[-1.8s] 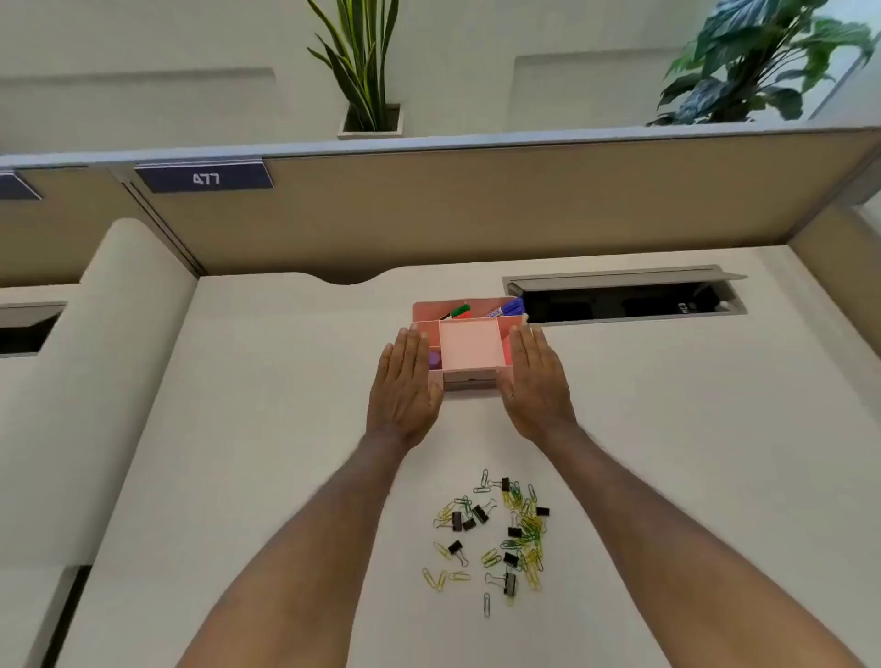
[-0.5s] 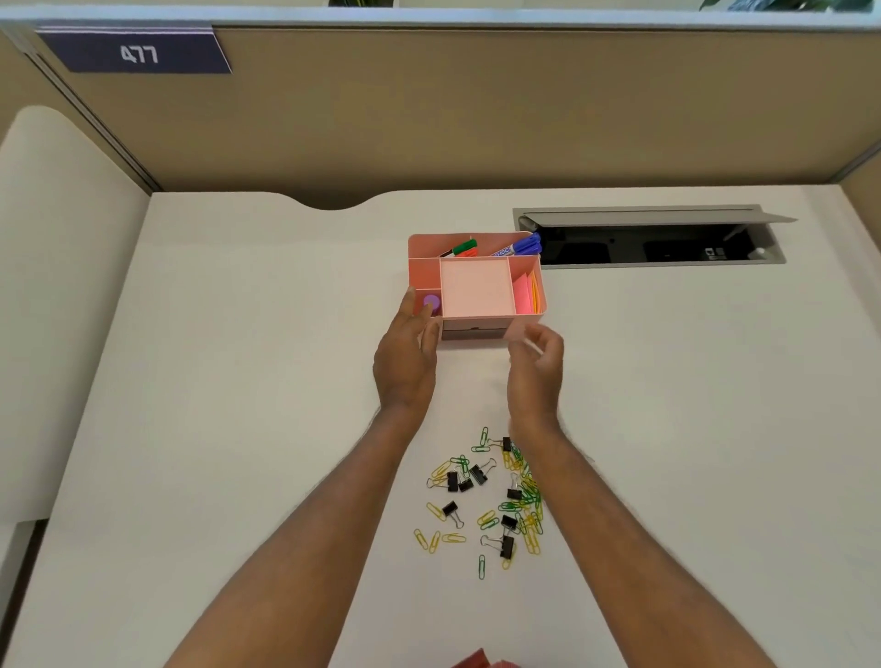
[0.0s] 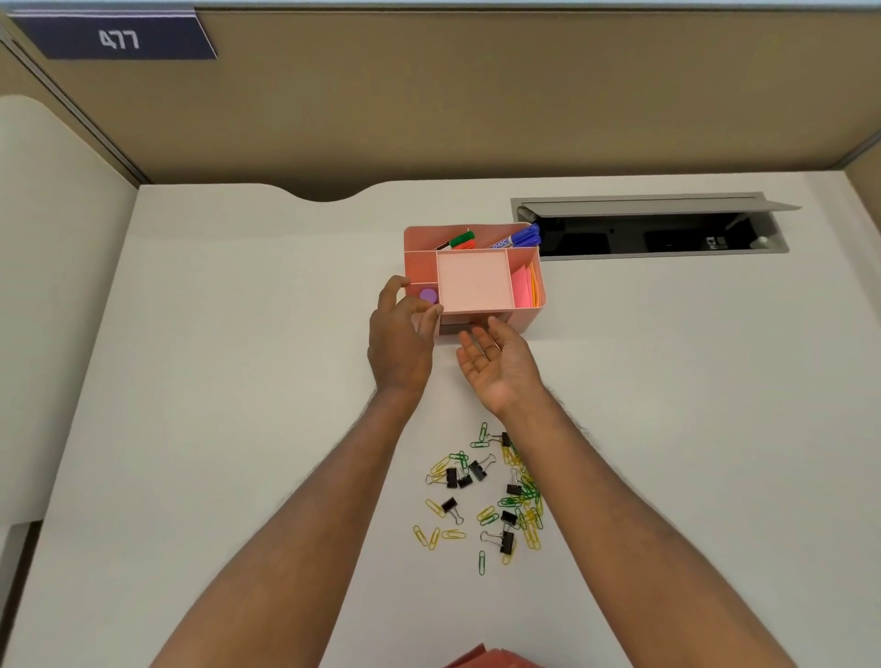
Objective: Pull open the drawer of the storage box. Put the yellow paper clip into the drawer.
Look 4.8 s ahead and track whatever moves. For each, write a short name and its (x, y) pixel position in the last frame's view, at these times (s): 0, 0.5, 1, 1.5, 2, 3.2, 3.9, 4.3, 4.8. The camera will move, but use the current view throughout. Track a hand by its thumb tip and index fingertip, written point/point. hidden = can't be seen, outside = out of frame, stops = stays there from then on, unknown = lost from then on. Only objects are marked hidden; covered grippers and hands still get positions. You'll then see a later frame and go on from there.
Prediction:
clear plastic drawer: (472, 322) (477, 334) (478, 341) stops
bunch of yellow paper clips: (531, 533) (531, 533) (531, 533) (531, 533) (535, 531) (521, 391) (478, 346) stops
bunch of yellow paper clips: (445, 536) (445, 536) (445, 536) (445, 536) (444, 538) (443, 528) (461, 350) (473, 337) (470, 341)
left hand: (436, 307)/(430, 309) (438, 307)/(433, 311) (433, 311)/(415, 291) (417, 512)/(414, 486) (438, 553)/(443, 506) (442, 530)/(448, 535) (450, 356)/(463, 351) (459, 337)/(469, 335) (454, 469)/(446, 457)
right hand: (482, 319)/(477, 320) (480, 340)/(476, 346) (485, 359)/(480, 362) (569, 496)/(570, 493) (528, 538)/(531, 506) (524, 396)/(517, 392) (520, 354)/(506, 349) (556, 456)/(544, 449) (513, 464)/(533, 447)

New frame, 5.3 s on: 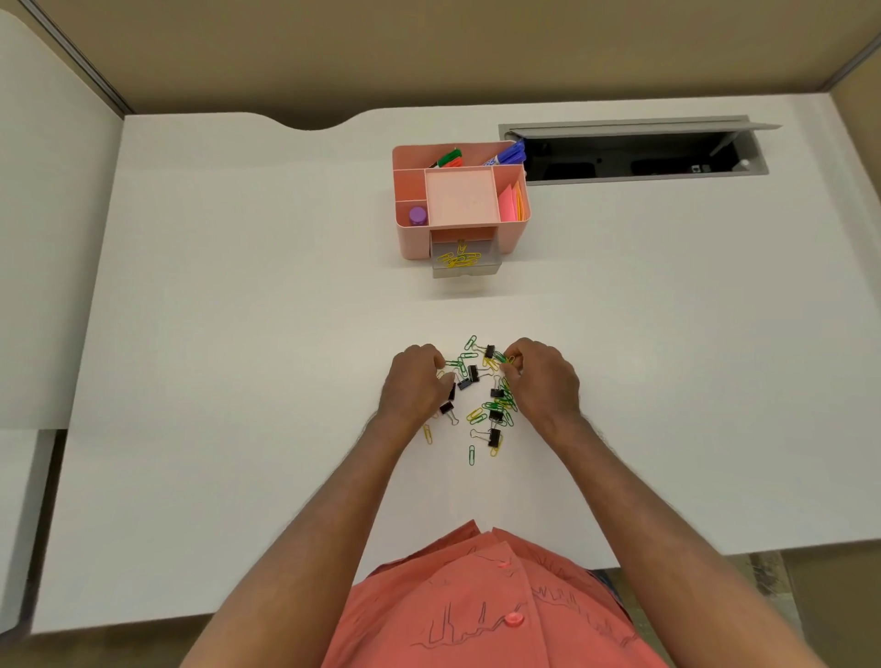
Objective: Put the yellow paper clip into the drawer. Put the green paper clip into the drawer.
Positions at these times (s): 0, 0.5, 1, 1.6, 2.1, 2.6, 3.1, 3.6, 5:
bunch of yellow and green paper clips: (508, 362) (515, 362) (474, 244) (461, 254) hidden hidden hidden hidden hidden
bunch of yellow and green paper clips: (443, 368) (445, 367) (443, 367) (434, 299) (459, 244) (461, 255) hidden hidden hidden
bunch of green and yellow paper clips: hidden (512, 391) (512, 391) (512, 391) (512, 385) (513, 382) (524, 376) (510, 324) (462, 255)
bunch of green paper clips: hidden hidden hidden hidden hidden (494, 408) (494, 408) (494, 408) (503, 375)
left hand: (448, 374)/(439, 364) (433, 374)/(445, 361) (428, 372)/(442, 366) (428, 289)/(439, 287) (453, 236)/(459, 235) (459, 341)/(462, 332) (464, 360)/(460, 336) (444, 362)/(452, 359) (432, 372)/(441, 369)
right hand: (507, 366)/(509, 362) (511, 366)/(513, 360) (478, 246)/(474, 239) (516, 370)/(514, 352) (517, 397)/(514, 385) (521, 387)/(515, 380) (530, 377)/(518, 366) (518, 326)/(511, 315) (508, 384)/(505, 374)

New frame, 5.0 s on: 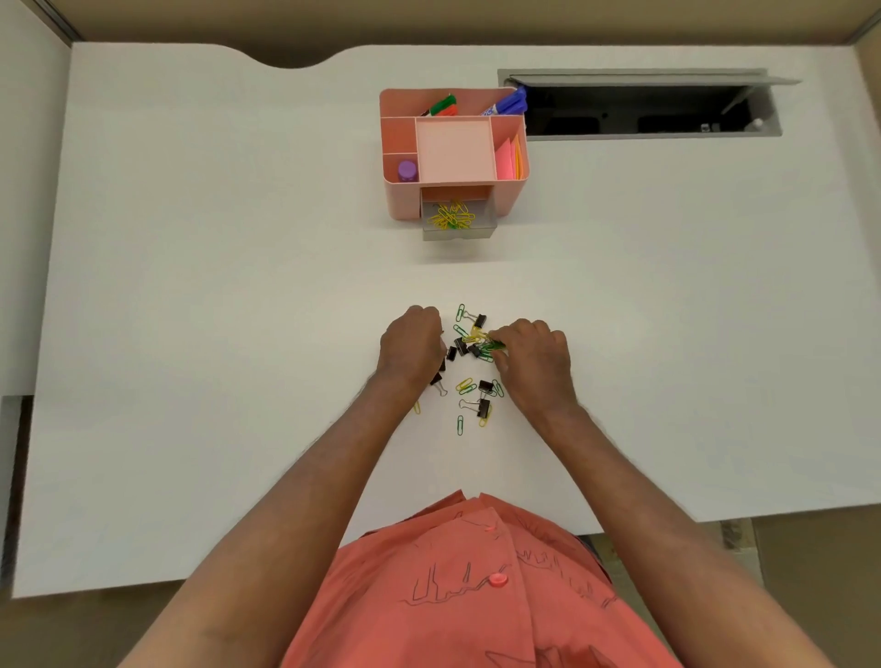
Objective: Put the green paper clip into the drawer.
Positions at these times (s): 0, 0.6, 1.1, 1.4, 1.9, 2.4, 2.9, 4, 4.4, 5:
bunch of green paper clips: (494, 344) (513, 325) (472, 204) (471, 218) (471, 218) hidden hidden hidden hidden hidden
green paper clip: (442, 335) (429, 332) (435, 246) (449, 206) (455, 217) hidden hidden hidden hidden hidden
bunch of green paper clips: hidden (485, 356) (485, 356) (485, 356) (485, 356) (487, 355) (487, 355) (499, 357) (500, 354) (463, 208)
bunch of yellow paper clips: hidden (418, 380) (418, 380) (418, 380) (418, 380) (417, 384) (421, 387) (437, 396) (426, 391) (424, 255)
left hand: (421, 341)/(430, 337) (417, 339)/(428, 332) (423, 251)/(433, 242) (438, 201)/(447, 194) (420, 281)/(426, 272) (415, 389)/(412, 361) (417, 380)/(417, 380) (434, 395)/(433, 394) (423, 396)/(426, 396) (424, 255)/(422, 256)
right hand: (499, 354)/(497, 343) (513, 328)/(502, 320) (474, 206)/(470, 198) (500, 231)/(491, 226) (507, 362)/(511, 343) (489, 367)/(492, 354) (499, 366)/(500, 362) (506, 364)/(507, 361) (501, 358)/(501, 355) (470, 203)/(463, 199)

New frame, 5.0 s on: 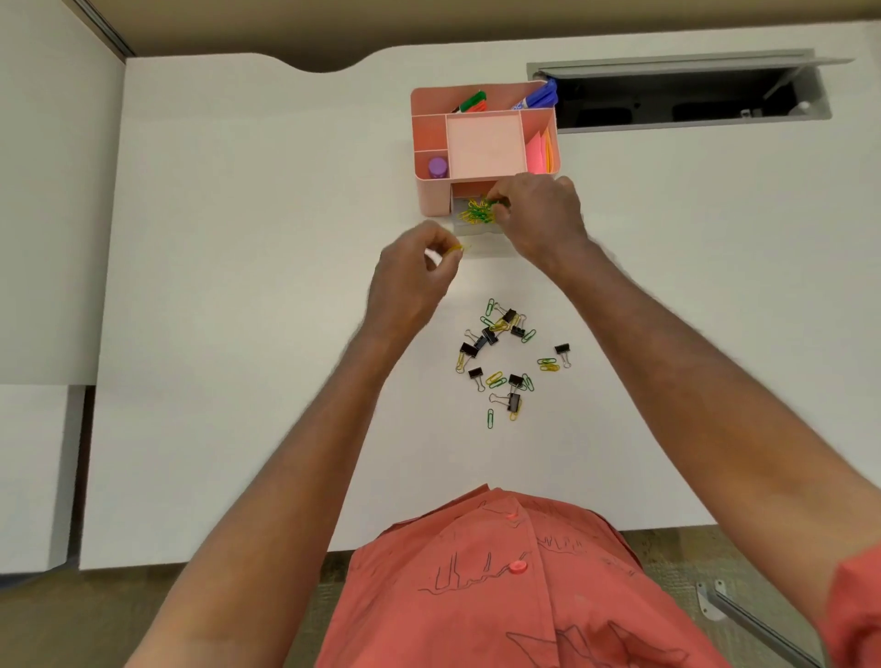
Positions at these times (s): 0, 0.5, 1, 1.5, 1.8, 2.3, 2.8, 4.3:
bunch of yellow paper clips: (456, 249) (485, 205) (483, 211) hidden hidden hidden hidden hidden
bunch of yellow paper clips: hidden hidden (461, 361) (461, 361) (461, 361) (461, 361) (446, 368) (487, 325)
bunch of green and yellow paper clips: hidden hidden hidden hidden (512, 322) (512, 322) (512, 322) (529, 329)
black binder clip: (468, 351) (468, 351) (468, 351) (469, 352) (455, 334) (448, 323) (443, 330) (443, 330)
black binder clip: (518, 332) (518, 332) (521, 333) (543, 332) (563, 326) hidden hidden hidden
left hand: (456, 249)/(454, 250) (472, 197)/(476, 197) (452, 346)/(450, 337) (454, 360)/(454, 359) (441, 348)/(442, 348) (428, 328)/(433, 327) (429, 365)/(435, 360) (469, 322)/(479, 319)
right hand: (501, 198)/(493, 193) (553, 272)/(542, 269) (516, 342)/(522, 319) (546, 339)/(540, 326) (571, 333)/(560, 323) (544, 356)/(537, 341) (528, 355)/(530, 347) (531, 330)/(525, 327)

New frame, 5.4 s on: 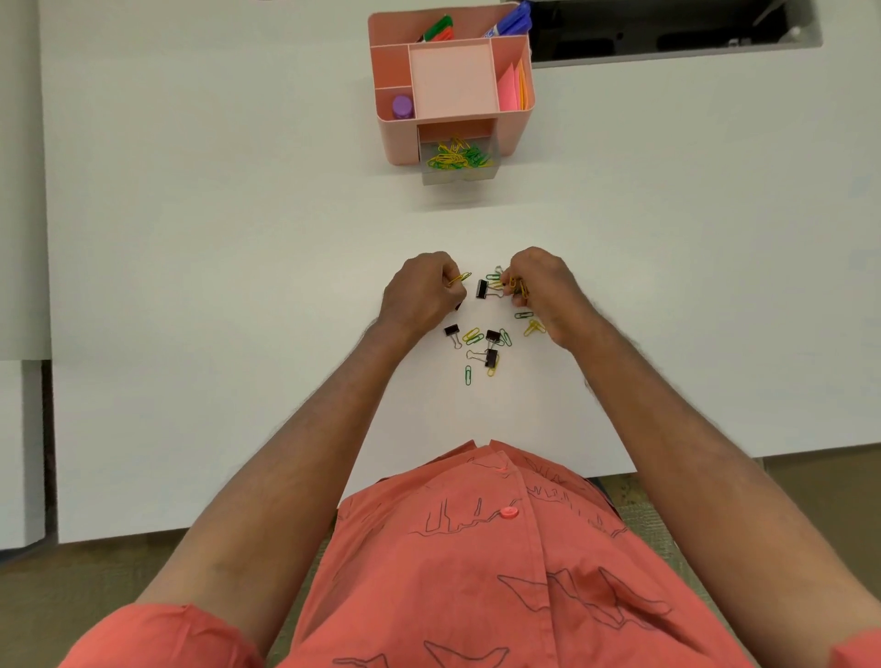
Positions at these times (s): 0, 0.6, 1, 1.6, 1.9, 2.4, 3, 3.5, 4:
bunch of yellow paper clips: (461, 278) (437, 182) (450, 150) (451, 156) hidden hidden hidden hidden hidden
bunch of green and yellow paper clips: (516, 287) (452, 149) (471, 151) hidden hidden hidden hidden hidden hidden
bunch of yellow and green paper clips: hidden (495, 276) (495, 276) (498, 280) (495, 284) (498, 289) (515, 311) (532, 332) (561, 330)
bunch of yellow and green paper clips: (474, 336) (474, 336) (474, 336) (474, 336) (474, 336) (474, 336) (476, 335) (477, 334) (504, 318)
black binder clip: (482, 289) (482, 289) (482, 289) (485, 286) (468, 282) (458, 282) stops
black binder clip: (487, 273) (487, 273) (487, 273) (511, 279) (512, 285) (506, 288) hidden hidden (523, 298)
left hand: (453, 287)/(456, 287) (433, 188)/(433, 186) (431, 144)/(438, 143) (488, 288)/(485, 276) (461, 287)/(469, 272) (440, 333)/(443, 321) (459, 332)/(463, 331) (454, 332)/(464, 334) (503, 323)/(511, 314)
right hand: (513, 272)/(508, 271) (486, 148)/(460, 151) (509, 143)/(489, 147) (512, 291)/(499, 275) (513, 294)/(502, 278) (508, 294)/(509, 285) (502, 298)/(510, 287) (532, 316)/(537, 310) (551, 334)/(550, 323)

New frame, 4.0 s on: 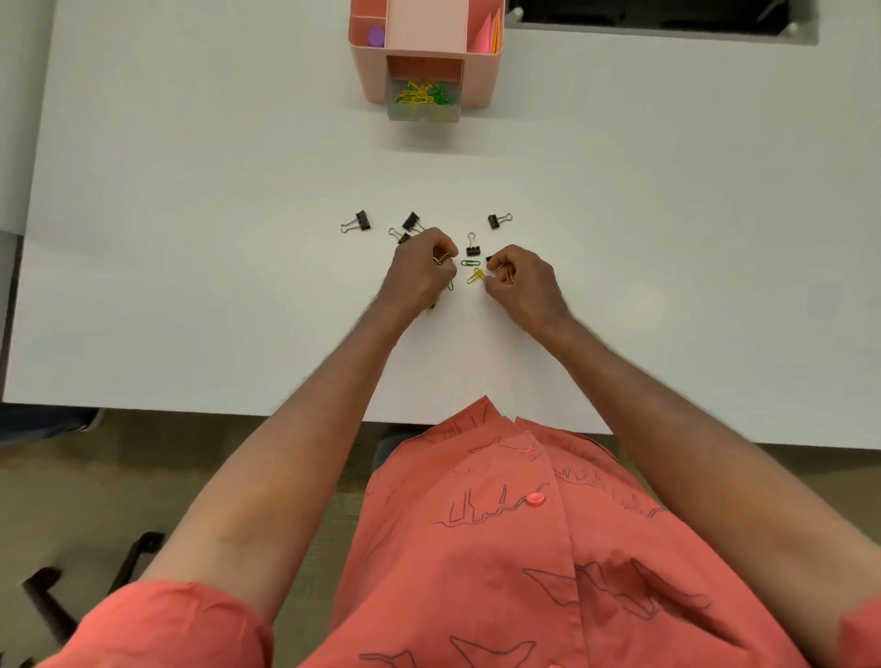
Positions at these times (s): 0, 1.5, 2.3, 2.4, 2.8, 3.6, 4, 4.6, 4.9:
bunch of yellow and green paper clips: (496, 275) (416, 61) (430, 87) hidden hidden hidden hidden hidden hidden
bunch of yellow and green paper clips: (445, 258) (385, 163) (409, 82) (418, 81) hidden hidden hidden hidden hidden
green paper clip: (407, 312) (407, 312) (407, 312) (407, 312) (406, 312) (412, 317) (427, 326) (413, 299) (418, 301)
black binder clip: (430, 298) (430, 298) (430, 298) (430, 298) (430, 298) (430, 298) (425, 287) (410, 271) (415, 271)
left hand: (444, 262)/(453, 255) (371, 167)/(390, 164) (394, 85)/(410, 85) (397, 129)/(409, 127) (402, 305)/(400, 295) (403, 320)/(402, 320) (421, 327)/(421, 325) (403, 301)/(404, 299) (405, 301)/(406, 302)
right hand: (489, 281)/(491, 271) (440, 66)/(421, 55) (489, 184)/(472, 177) (477, 223)/(465, 215) (450, 284)/(455, 279) (455, 290)/(455, 284) (438, 268)/(440, 269) (436, 280)/(438, 276) (446, 287)/(444, 282)

